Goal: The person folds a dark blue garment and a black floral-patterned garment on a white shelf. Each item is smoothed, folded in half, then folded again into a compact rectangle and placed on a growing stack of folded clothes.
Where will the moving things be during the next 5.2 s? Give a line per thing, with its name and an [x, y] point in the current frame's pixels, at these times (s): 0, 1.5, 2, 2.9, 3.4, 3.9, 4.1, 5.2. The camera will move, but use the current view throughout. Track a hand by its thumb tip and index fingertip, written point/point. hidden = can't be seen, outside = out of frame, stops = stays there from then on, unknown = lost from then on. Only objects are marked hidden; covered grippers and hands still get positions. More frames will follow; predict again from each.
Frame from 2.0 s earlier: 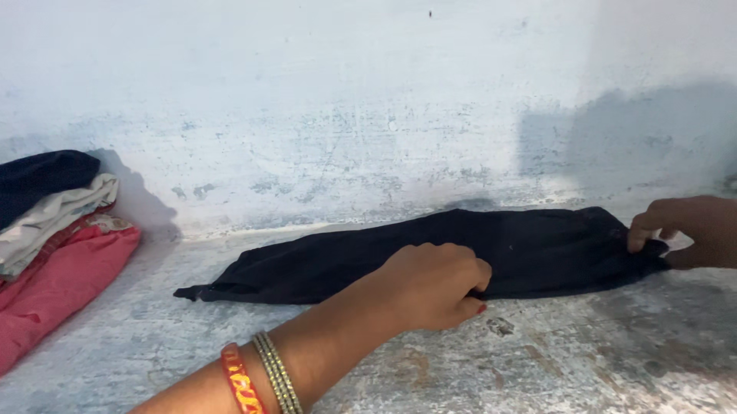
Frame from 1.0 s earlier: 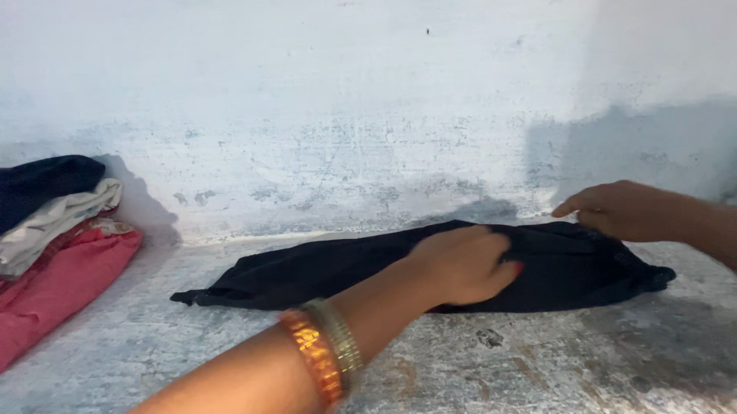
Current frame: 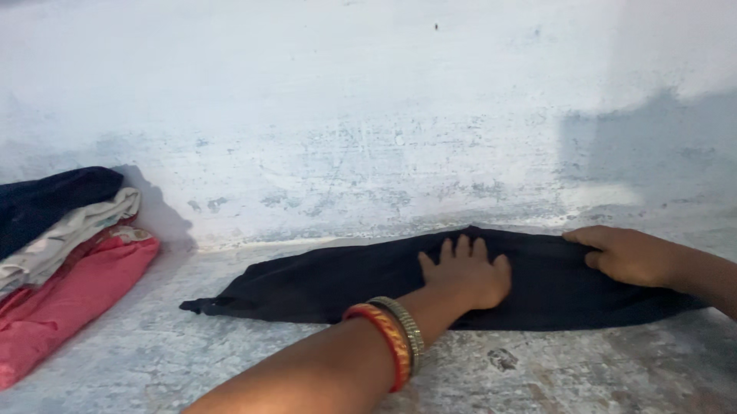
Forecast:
left hand: [504, 259]/[479, 239] [320, 274]/[305, 252] [270, 268]/[261, 263] [261, 267]/[253, 258] [296, 254]/[293, 223] [303, 282]/[284, 260] [351, 267]/[324, 252] [266, 272]/[230, 262]
right hand: [588, 258]/[574, 238] [425, 277]/[417, 254] [433, 277]/[426, 258] [433, 284]/[424, 265] [426, 280]/[419, 262] [493, 260]/[501, 241] [497, 259]/[501, 249] [495, 260]/[492, 247]

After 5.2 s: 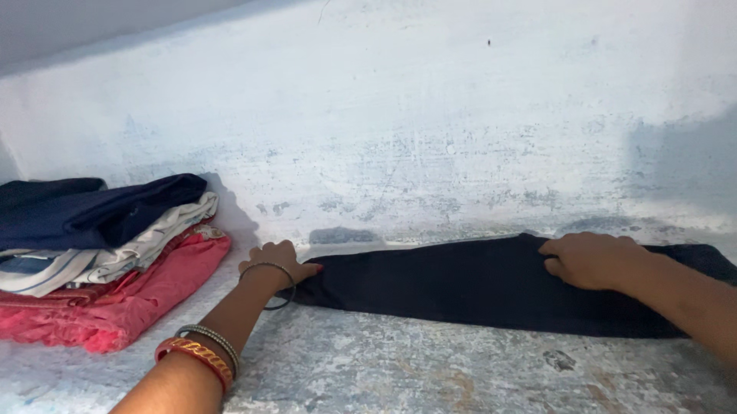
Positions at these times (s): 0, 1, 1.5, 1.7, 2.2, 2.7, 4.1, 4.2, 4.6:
dark navy garment: [495, 284] [489, 285] [452, 284] [454, 283] [489, 285] [473, 286] stops
left hand: [323, 270]/[290, 260] [306, 256]/[290, 246] [285, 239]/[273, 236] [319, 240]/[316, 231] [463, 274]/[448, 246] [426, 217]/[401, 205] [397, 241]/[377, 222] [440, 254]/[419, 235] [463, 268]/[437, 244]
right hand: [548, 267]/[545, 253] [523, 266]/[514, 251] [524, 276]/[515, 263] stops

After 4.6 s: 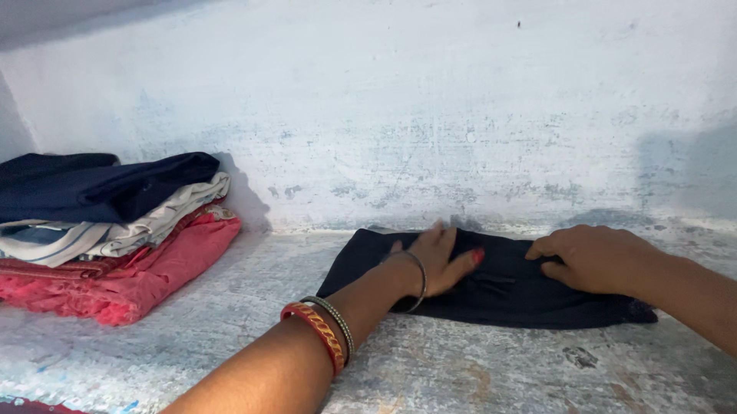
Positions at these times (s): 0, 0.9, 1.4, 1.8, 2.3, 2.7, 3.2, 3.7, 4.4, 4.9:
dark navy garment: [489, 281] [488, 280] [489, 281] [488, 284] [492, 288] [489, 280] [489, 280] [497, 279] [527, 269] [518, 271]
left hand: [481, 260]/[454, 235] [452, 285]/[454, 272] [455, 253]/[454, 246] [483, 245]/[476, 235] [494, 294]/[512, 269] [455, 248]/[434, 228] [491, 273]/[468, 247] [466, 243]/[438, 230] [483, 268]/[457, 244] [491, 280]/[472, 258]
right hand: [545, 273]/[534, 260] [546, 273]/[535, 258] [545, 274]/[534, 259] [547, 274]/[537, 261] [548, 277]/[538, 265] [550, 271]/[538, 260] [592, 244]/[589, 233] [585, 255]/[597, 242] [630, 246]/[643, 211] [600, 225]/[582, 206]

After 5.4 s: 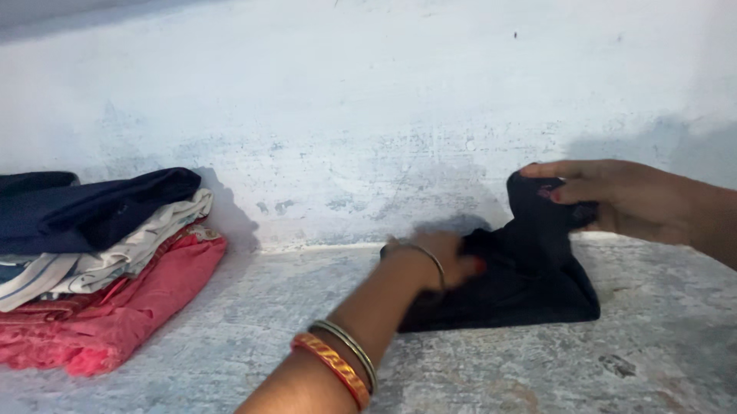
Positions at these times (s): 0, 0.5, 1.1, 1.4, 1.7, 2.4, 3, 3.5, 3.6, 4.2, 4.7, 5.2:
dark navy garment: [512, 276] [468, 290] [463, 282] [460, 282] [456, 280] [462, 279] [452, 301] [460, 323] [459, 318] [457, 312] [461, 262] [485, 254]
left hand: [480, 265]/[453, 248] [399, 214]/[380, 211] [392, 235]/[378, 233] [410, 254]/[382, 244] [407, 254]/[389, 234] [455, 266]/[438, 244] [409, 254]/[375, 249] [442, 265]/[423, 239] [442, 263]/[421, 238] [428, 274]/[381, 263] [422, 223]/[401, 229] [432, 273]/[437, 243]
right hand: [545, 193]/[525, 179] [415, 271]/[418, 252] [465, 225]/[461, 228] [497, 252]/[491, 252] [492, 262]/[485, 259] [470, 284]/[463, 258] [492, 263]/[507, 286] [464, 289]/[449, 264] [464, 289]/[450, 263] [505, 280]/[520, 268] [515, 222]/[527, 231] [543, 279]/[540, 267]

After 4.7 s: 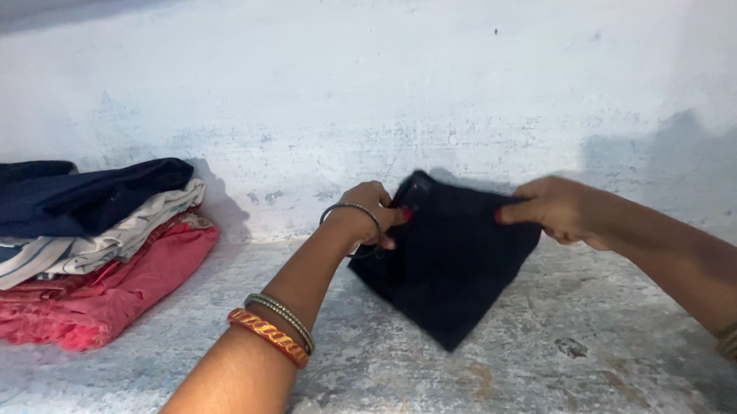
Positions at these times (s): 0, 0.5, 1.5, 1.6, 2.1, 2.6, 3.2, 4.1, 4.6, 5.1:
dark navy garment: [447, 253] [469, 244] [481, 286] [479, 286] [479, 284] [473, 293] [481, 296] [473, 292] [479, 312] [476, 322]
left hand: [410, 215]/[391, 221] [419, 263]/[425, 235] [455, 274]/[445, 249] [457, 268]/[442, 246] [411, 257]/[378, 262] [434, 240]/[418, 216] [447, 257]/[429, 237] [411, 298]/[374, 289] [427, 300]/[385, 281] [428, 300]/[391, 282]
right hand: [500, 214]/[512, 223] [523, 269]/[523, 257] [472, 269]/[469, 240] [478, 266]/[476, 240] [504, 263]/[493, 241] [477, 241]/[478, 235] [482, 263]/[484, 245] [519, 311]/[544, 320] [496, 279]/[510, 287] [478, 277]/[475, 253]

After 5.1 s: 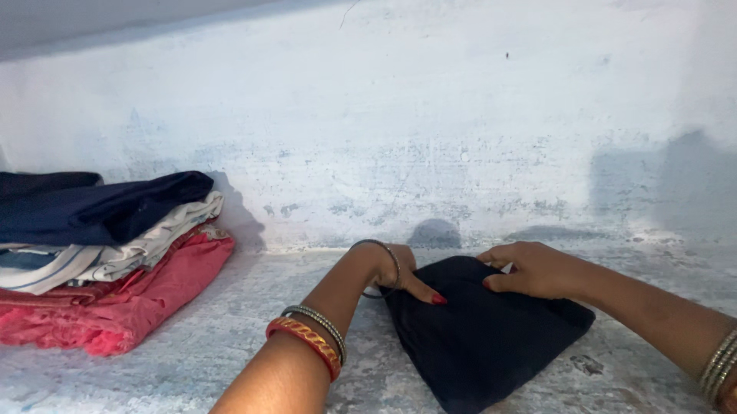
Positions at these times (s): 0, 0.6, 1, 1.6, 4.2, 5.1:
dark navy garment: [484, 329] [495, 294] [471, 254] [483, 301] [479, 283] [473, 289]
left hand: [437, 306]/[400, 289] [445, 262]/[445, 241] [430, 268]/[438, 238] [472, 316]/[457, 308] outside [414, 270]/[367, 286]
right hand: [485, 285]/[483, 261] [501, 220]/[491, 221] [507, 270]/[499, 257] [501, 316]/[505, 315] [501, 304]/[519, 305] [510, 272]/[535, 280]

